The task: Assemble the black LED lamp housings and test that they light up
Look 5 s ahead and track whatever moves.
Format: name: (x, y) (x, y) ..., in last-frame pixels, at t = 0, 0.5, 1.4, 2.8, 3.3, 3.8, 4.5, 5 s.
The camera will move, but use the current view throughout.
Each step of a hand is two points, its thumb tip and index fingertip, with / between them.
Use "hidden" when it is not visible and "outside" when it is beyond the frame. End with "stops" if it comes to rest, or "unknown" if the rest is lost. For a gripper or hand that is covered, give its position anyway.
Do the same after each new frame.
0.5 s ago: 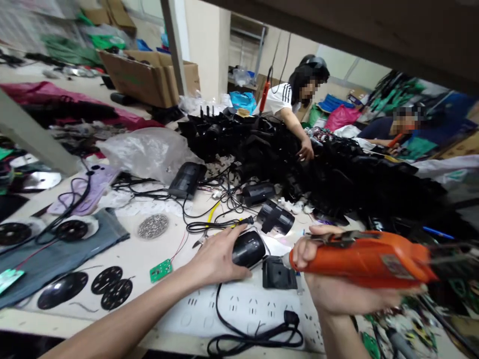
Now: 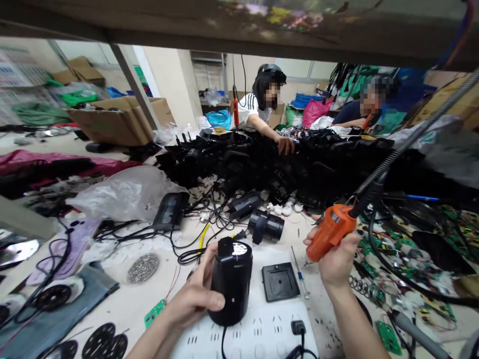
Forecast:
orange electric screwdriver: (331, 232) (356, 253) (302, 278) hidden hidden (342, 276) (329, 231) (342, 219)
black LED lamp with cord: (231, 281) (240, 268) (243, 267) (247, 268) (246, 266) (246, 269) (225, 277) (239, 293)
left hand: (220, 303)/(226, 244) (240, 289)/(238, 242) (245, 285)/(245, 255) (250, 285)/(246, 262) (251, 283)/(245, 262) (250, 294)/(251, 251) (225, 303)/(213, 247) (254, 337)/(235, 257)
right hand: (361, 238)/(318, 221) (419, 270)/(321, 233) (284, 270)/(260, 258) unknown

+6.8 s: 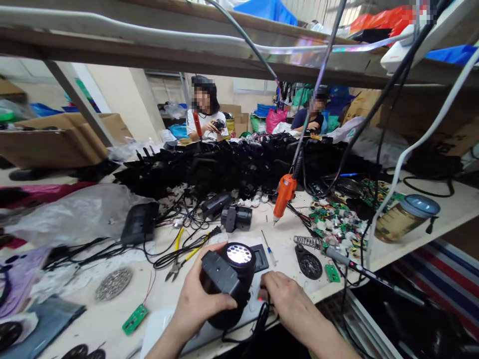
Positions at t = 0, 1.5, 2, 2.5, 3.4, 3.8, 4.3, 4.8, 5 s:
black LED lamp with base: (237, 218) (237, 218) (237, 218) (237, 218) (237, 214) (244, 224) (245, 218) (241, 211) (233, 208)
black LED lamp with cord: (216, 204) (216, 204) (216, 204) (216, 204) (216, 204) (221, 207) (211, 184) (138, 171) (166, 199)

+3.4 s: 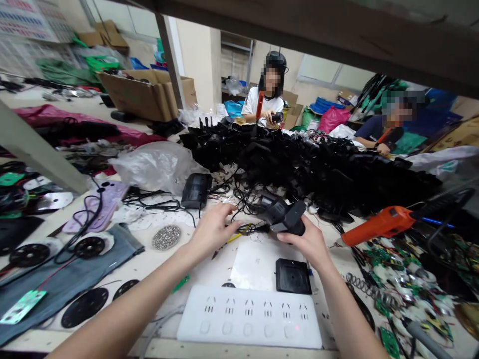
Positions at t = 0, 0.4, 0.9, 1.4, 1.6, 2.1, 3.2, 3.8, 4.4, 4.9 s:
black LED lamp with base: (287, 218) (289, 230) (288, 223) (288, 215) (292, 214) hidden (295, 216) stops
black LED lamp with cord: (268, 203) (272, 203) (276, 178) (235, 145) (246, 184) (298, 197) (252, 205) (250, 251) (270, 211) (259, 245)
left hand: (239, 222)/(236, 213) (263, 202)/(267, 189) (271, 193)/(269, 167) (226, 149)/(229, 145) (242, 186)/(248, 177) (286, 227)/(298, 155) (239, 190)/(234, 181) (242, 203)/(262, 223) (270, 228)/(271, 169) (254, 255)/(251, 224)
right hand: (281, 233)/(289, 219) (297, 244)/(295, 218) (293, 237)/(295, 214) (296, 223)/(299, 202) (293, 211)/(292, 201) (335, 187)/(283, 185) (254, 235)/(259, 231) (273, 221)/(258, 200) (302, 197)/(284, 187) (278, 268)/(290, 241)

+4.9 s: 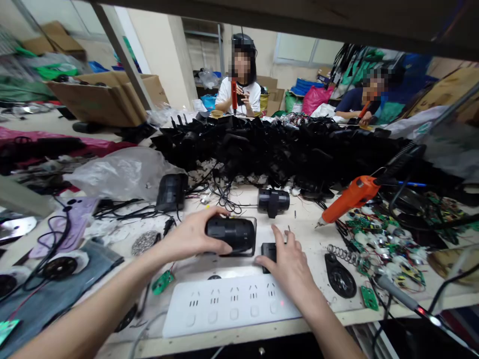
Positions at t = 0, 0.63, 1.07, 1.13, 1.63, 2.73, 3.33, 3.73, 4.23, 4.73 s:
orange electric screwdriver: (350, 199) (350, 199) (349, 196) (350, 193) (314, 210) (281, 235) (285, 203) (275, 205) (270, 203) (271, 202)
black LED lamp with cord: (231, 235) (247, 248) (248, 251) (247, 250) (249, 255) (250, 255) (254, 253) stops
black square base plate: (270, 255) (285, 233) stops
left hand: (228, 246)/(227, 216) (247, 262)/(246, 232) (247, 270)/(250, 234) (247, 265)/(249, 231) (255, 272)/(257, 239) (258, 264)/(258, 244) (263, 269)/(253, 236) (264, 270)/(258, 242) (267, 271)/(259, 241) (268, 274)/(260, 242)
right hand: (262, 253)/(272, 226) (311, 220)/(323, 212) (322, 197)/(333, 198) (319, 197)/(336, 196) (350, 212)/(295, 196) (307, 244)/(266, 238) (309, 209)/(268, 203) (299, 204)/(259, 204) (295, 207)/(259, 204) (301, 197)/(257, 200)

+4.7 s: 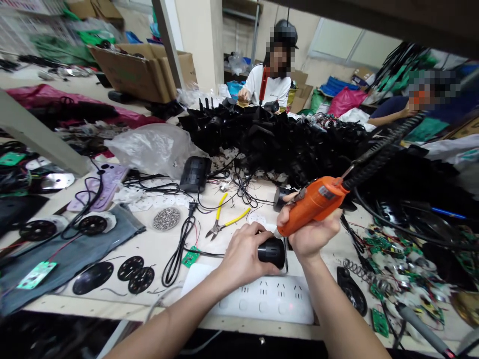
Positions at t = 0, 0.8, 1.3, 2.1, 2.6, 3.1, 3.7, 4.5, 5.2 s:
orange electric screwdriver: (313, 205) (287, 197) (268, 200) (282, 242) (332, 230) (365, 203) (409, 236) stops
black LED lamp with cord: (269, 252) (257, 252) (253, 252) (243, 250) (255, 248) (261, 244) (258, 241) stops
left hand: (281, 273)/(276, 240) (256, 275)/(250, 227) (257, 274)/(251, 230) (254, 263)/(252, 242) (256, 263)/(251, 239) (249, 265)/(246, 229) (247, 264)/(244, 234) (247, 266)/(242, 230) (248, 266)/(245, 235)
right hand: (347, 207)/(291, 199) (319, 200)/(264, 192) (294, 206)/(258, 195) (309, 257)/(266, 233) (360, 238)/(289, 218) (376, 211)/(374, 206) (242, 252)/(275, 221) (248, 252)/(271, 220) (248, 252)/(270, 219)

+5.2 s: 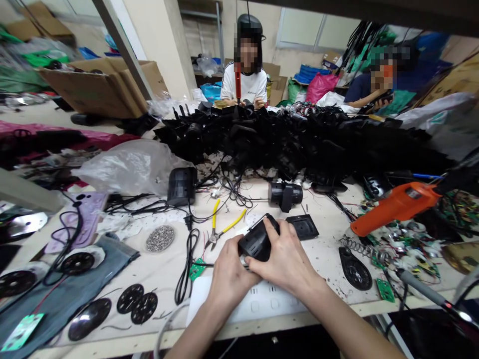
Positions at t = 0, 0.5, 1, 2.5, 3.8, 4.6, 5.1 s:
orange electric screwdriver: (395, 207) (395, 207) (395, 207) (367, 202) (370, 194) stops
black LED lamp with cord: (257, 240) (258, 239) (259, 242) (259, 240) (262, 242) (239, 225) (177, 192)
black half-shell lamp cover: hidden hidden (320, 193) (322, 211) stops
left hand: (253, 268)/(245, 238) (253, 266)/(246, 238) (257, 261)/(242, 237) (263, 257)/(241, 234) (246, 239)/(244, 229) (227, 206)/(242, 215) (150, 180)/(183, 183)
right hand: (250, 255)/(266, 216) (249, 254)/(263, 216) (313, 196)/(332, 181) (350, 209)/(369, 206) (297, 246)/(289, 242) (263, 214)/(256, 203) (211, 240)/(191, 234)

